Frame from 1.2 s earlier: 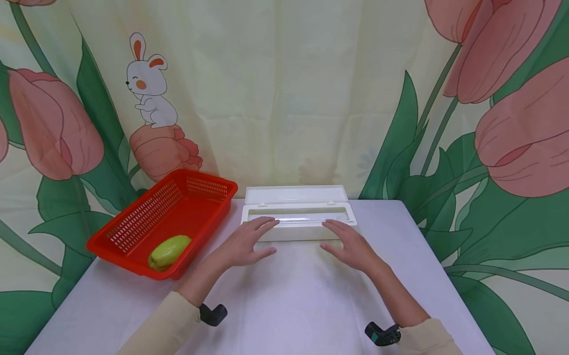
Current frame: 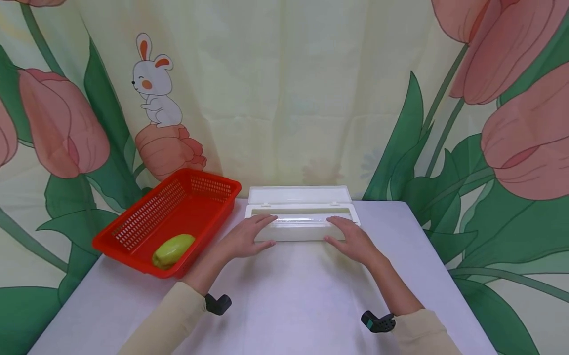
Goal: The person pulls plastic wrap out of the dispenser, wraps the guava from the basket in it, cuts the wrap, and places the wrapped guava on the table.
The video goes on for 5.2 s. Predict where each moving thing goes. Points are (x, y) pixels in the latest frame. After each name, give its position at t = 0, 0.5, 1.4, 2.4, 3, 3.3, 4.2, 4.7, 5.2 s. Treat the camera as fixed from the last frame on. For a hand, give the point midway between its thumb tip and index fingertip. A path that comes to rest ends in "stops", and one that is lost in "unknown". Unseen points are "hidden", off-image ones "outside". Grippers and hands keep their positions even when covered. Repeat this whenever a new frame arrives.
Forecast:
left hand: (279, 232) (279, 232) (275, 228) (276, 225) (272, 220) (269, 218) (265, 215) stops
right hand: (329, 230) (332, 228) (336, 222) (335, 218) (338, 215) (341, 213) stops

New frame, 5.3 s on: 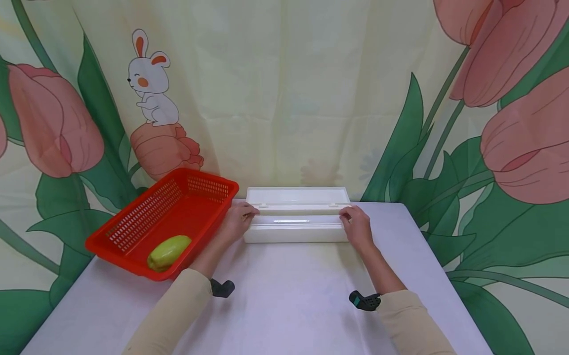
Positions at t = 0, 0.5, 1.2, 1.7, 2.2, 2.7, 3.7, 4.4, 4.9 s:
right hand: (344, 216) (345, 216) (347, 215) (349, 215) (350, 215) (353, 214) (356, 213) stops

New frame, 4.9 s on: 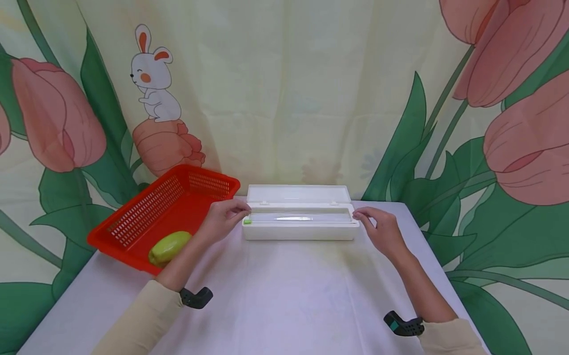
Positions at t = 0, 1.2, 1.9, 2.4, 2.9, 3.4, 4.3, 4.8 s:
right hand: (359, 215) (363, 216) (364, 219) (365, 220) (365, 218) (366, 219) (370, 219) (372, 221)

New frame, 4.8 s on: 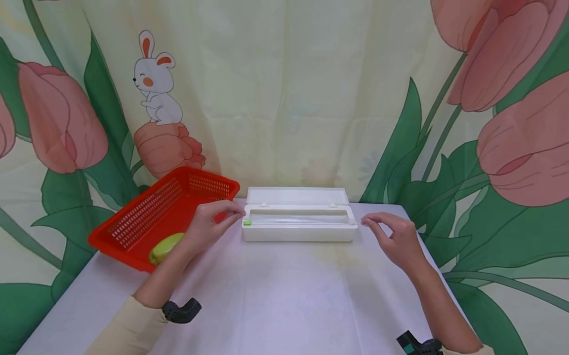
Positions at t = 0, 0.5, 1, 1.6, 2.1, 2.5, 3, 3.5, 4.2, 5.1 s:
clear plastic wrap: (301, 219) (301, 219) (301, 220) (301, 221) (302, 222) (303, 223) (305, 225) (305, 227) (306, 229) (305, 232)
left hand: (246, 214) (243, 214) (242, 216) (238, 219) (237, 221) (235, 222) (234, 224) stops
right hand: (370, 222) (371, 222) (373, 224) (376, 227) (379, 230) (382, 233) (386, 236) (388, 239) stops

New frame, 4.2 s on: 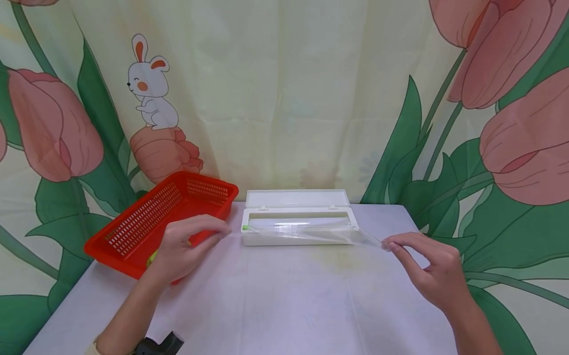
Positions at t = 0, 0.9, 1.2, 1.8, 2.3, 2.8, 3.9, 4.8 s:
clear plastic wrap: (305, 235) (305, 237) (304, 238) (304, 238) (303, 241) (303, 244) (303, 250) (302, 256)
left hand: (228, 235) (232, 233) (233, 233) (239, 234) (241, 235) (244, 237) (249, 245) (252, 251)
right hand: (393, 248) (390, 244) (385, 242) (381, 241) (378, 242) (374, 245) (370, 250) (365, 255)

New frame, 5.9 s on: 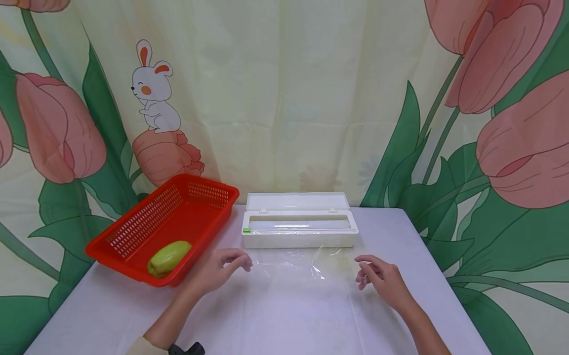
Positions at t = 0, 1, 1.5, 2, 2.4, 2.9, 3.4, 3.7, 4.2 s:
clear plastic wrap: (301, 266) (303, 275) (302, 279) stops
left hand: (252, 263) (256, 272) (257, 270) (264, 264) (268, 262) (268, 260) (266, 262) (266, 264) (267, 270)
right hand: (361, 267) (362, 281) (357, 276) (346, 269) (341, 264) stops

